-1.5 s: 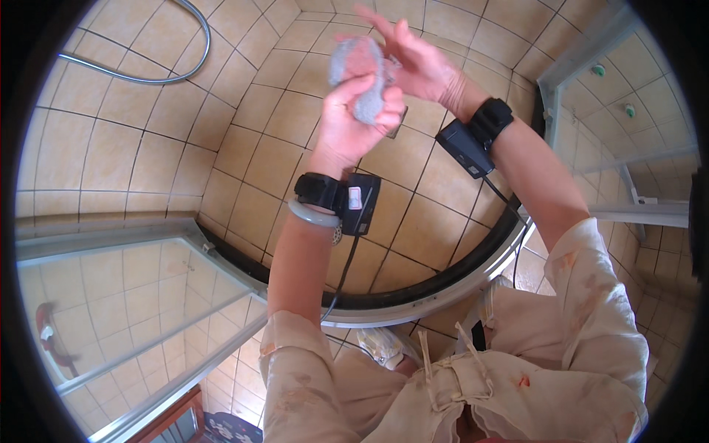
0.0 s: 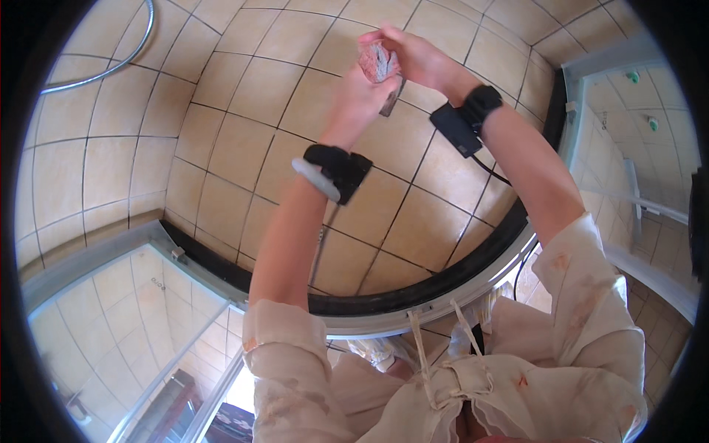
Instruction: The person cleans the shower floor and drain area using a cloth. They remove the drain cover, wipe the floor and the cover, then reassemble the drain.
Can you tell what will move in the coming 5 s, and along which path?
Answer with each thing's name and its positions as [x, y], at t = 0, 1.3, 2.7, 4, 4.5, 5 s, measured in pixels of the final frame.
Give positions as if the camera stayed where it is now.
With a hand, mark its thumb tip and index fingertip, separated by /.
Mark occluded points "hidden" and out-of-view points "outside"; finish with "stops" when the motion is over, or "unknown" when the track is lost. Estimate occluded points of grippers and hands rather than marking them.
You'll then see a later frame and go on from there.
pink and grey striped cloth: [379, 61] [364, 62] hidden [321, 104] [304, 110] [359, 121]
left hand: [400, 76]/[381, 66] [394, 67]/[379, 64] [387, 72]/[375, 66] [307, 96]/[309, 85] [261, 93]/[271, 84] [325, 105]/[335, 97]
right hand: [382, 25]/[358, 39] [338, 33]/[333, 34] [383, 38]/[377, 41] [341, 92]/[340, 100] [353, 77]/[352, 69] [380, 64]/[367, 84]

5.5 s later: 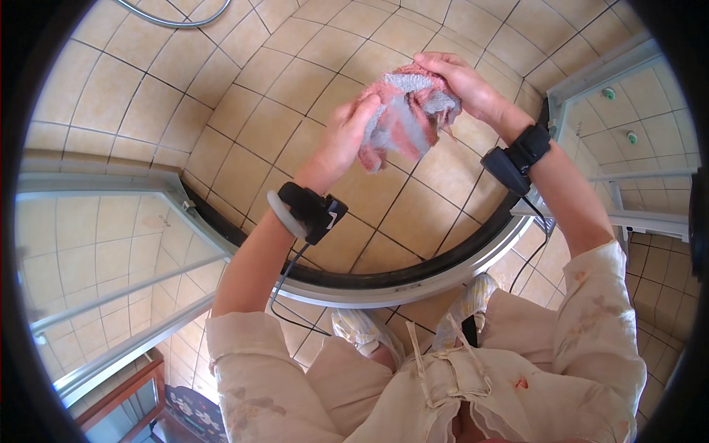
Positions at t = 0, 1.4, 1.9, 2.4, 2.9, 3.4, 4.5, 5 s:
pink and grey striped cloth: [405, 113] [398, 136] [438, 139] [409, 178] [389, 156] [399, 153] [421, 152] [404, 192]
left hand: [374, 95]/[386, 93] [394, 112]/[403, 96] [416, 151]/[415, 129] [411, 165]/[413, 157] [392, 144]/[382, 134] [388, 164]/[363, 156] [382, 158]/[376, 147] [341, 191]/[336, 168]
right hand: [417, 62]/[407, 74] [486, 42]/[479, 55] [431, 99]/[438, 99] [435, 141]/[446, 133] [428, 163]/[416, 135] [433, 149]/[433, 139] [431, 153]/[438, 138] [432, 155]/[428, 136]

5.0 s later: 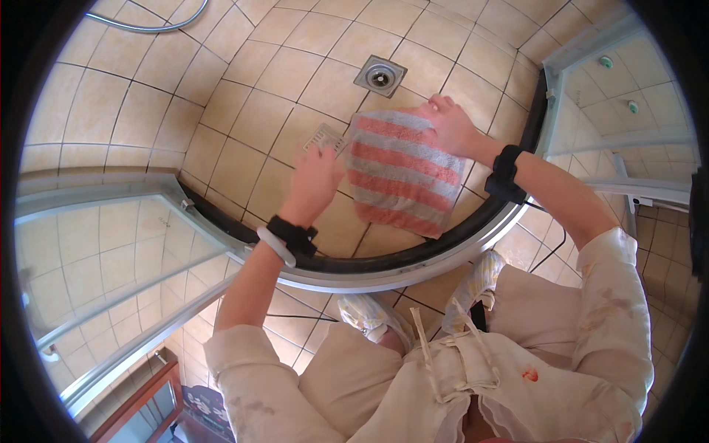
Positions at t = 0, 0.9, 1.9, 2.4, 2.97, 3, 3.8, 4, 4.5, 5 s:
pink and grey striped cloth: [403, 172] [430, 101] [406, 177] [321, 150] [317, 139] [327, 146] [314, 161] [312, 152] [372, 144] [336, 193]
round perforated metal drain strainer: [320, 191] [324, 187] [323, 160] hidden hidden hidden hidden hidden [296, 178] [292, 186]
left hand: [338, 175]/[332, 152] [331, 196]/[315, 180] [314, 160]/[322, 152] [307, 156]/[320, 148] [319, 157]/[334, 150] [323, 160]/[338, 155] [271, 167]/[309, 137] [267, 172]/[295, 136] [260, 175]/[296, 136] [264, 180]/[304, 143]
right hand: [429, 132]/[424, 112] [412, 95]/[424, 74] [385, 203]/[370, 189] [323, 125]/[312, 136] [324, 138]/[332, 133] [328, 133]/[335, 131] [319, 189]/[307, 180] [319, 186]/[313, 172] [367, 99]/[356, 108] [344, 194]/[340, 196]

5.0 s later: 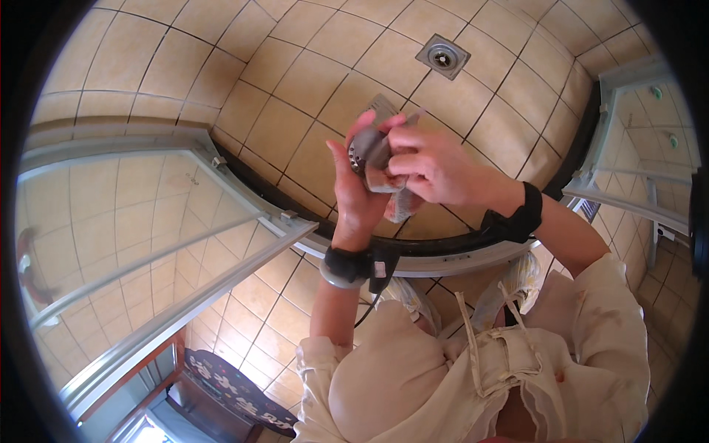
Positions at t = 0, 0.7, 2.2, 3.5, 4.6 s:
pink and grey striped cloth: [390, 168] [423, 223] [443, 202] [432, 213] [400, 121]
round perforated metal drain strainer: [361, 153] [340, 160] [438, 54] stops
square slotted metal drain cover: [381, 110] [381, 110] [381, 110] [343, 156] hidden
left hand: [323, 142]/[370, 109] [306, 145]/[337, 132] [396, 186]/[396, 152] [289, 162]/[315, 125] [319, 152]/[368, 122]
right hand: [409, 170]/[405, 172] [411, 192]/[400, 179] [455, 68]/[445, 59] [414, 192]/[404, 168] [357, 169]/[358, 157]

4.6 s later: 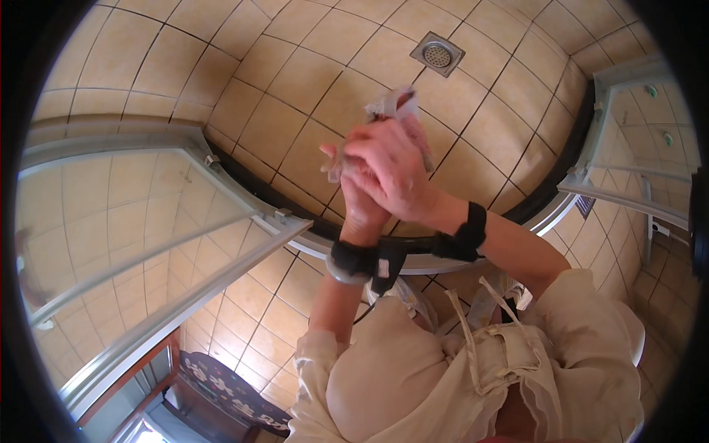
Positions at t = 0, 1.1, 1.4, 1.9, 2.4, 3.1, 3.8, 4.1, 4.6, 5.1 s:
pink and grey striped cloth: [397, 116] [365, 121] [383, 132] [391, 103] [366, 128] [456, 87] [373, 141] [379, 92] [359, 127] [419, 99]
square slotted metal drain cover: hidden hidden [348, 174] [381, 151] [370, 152] [393, 145] [392, 148] [392, 149] [376, 167] [352, 144]
left hand: [315, 148]/[365, 118] [332, 141]/[369, 116] [312, 155]/[362, 117] [324, 145]/[366, 112] [331, 141]/[378, 115] [324, 145]/[390, 112] [347, 143]/[377, 116] [366, 134]/[392, 115] [347, 145]/[353, 133] [318, 141]/[333, 140]
right hand: [354, 164]/[355, 152] [371, 134]/[369, 116] [357, 176]/[357, 153] [394, 100]/[401, 88] [366, 135]/[366, 121] [491, 45]/[448, 36] [357, 154]/[359, 129] [379, 102]/[384, 87] [368, 147]/[363, 116] [424, 89]/[413, 93]

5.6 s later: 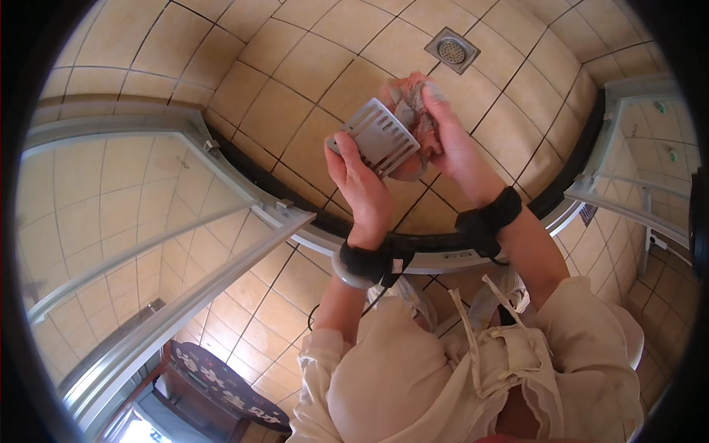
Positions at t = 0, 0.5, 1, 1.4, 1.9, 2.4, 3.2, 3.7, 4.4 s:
pink and grey striped cloth: [412, 116] [417, 117] [443, 84] [427, 101] [427, 101] [427, 101] [427, 101] [445, 134] [430, 194]
square slotted metal drain cover: [376, 138] [377, 119] [364, 141] [384, 126] [467, 61] [451, 56] stops
left hand: [335, 137]/[351, 132] [361, 129]/[326, 113] [309, 139]/[354, 103] [346, 126]/[372, 99] [384, 175]/[373, 141] [390, 188]/[376, 145] [389, 189]/[376, 144] [372, 187]/[366, 155] [366, 167]/[361, 145]
right hand: [426, 87]/[400, 88] [401, 132]/[401, 104] [435, 80]/[434, 68] [411, 130]/[408, 134] [483, 66]/[480, 70] [467, 56]/[476, 53] [442, 84]/[444, 58] [436, 176]/[429, 169] [345, 218]/[344, 211]

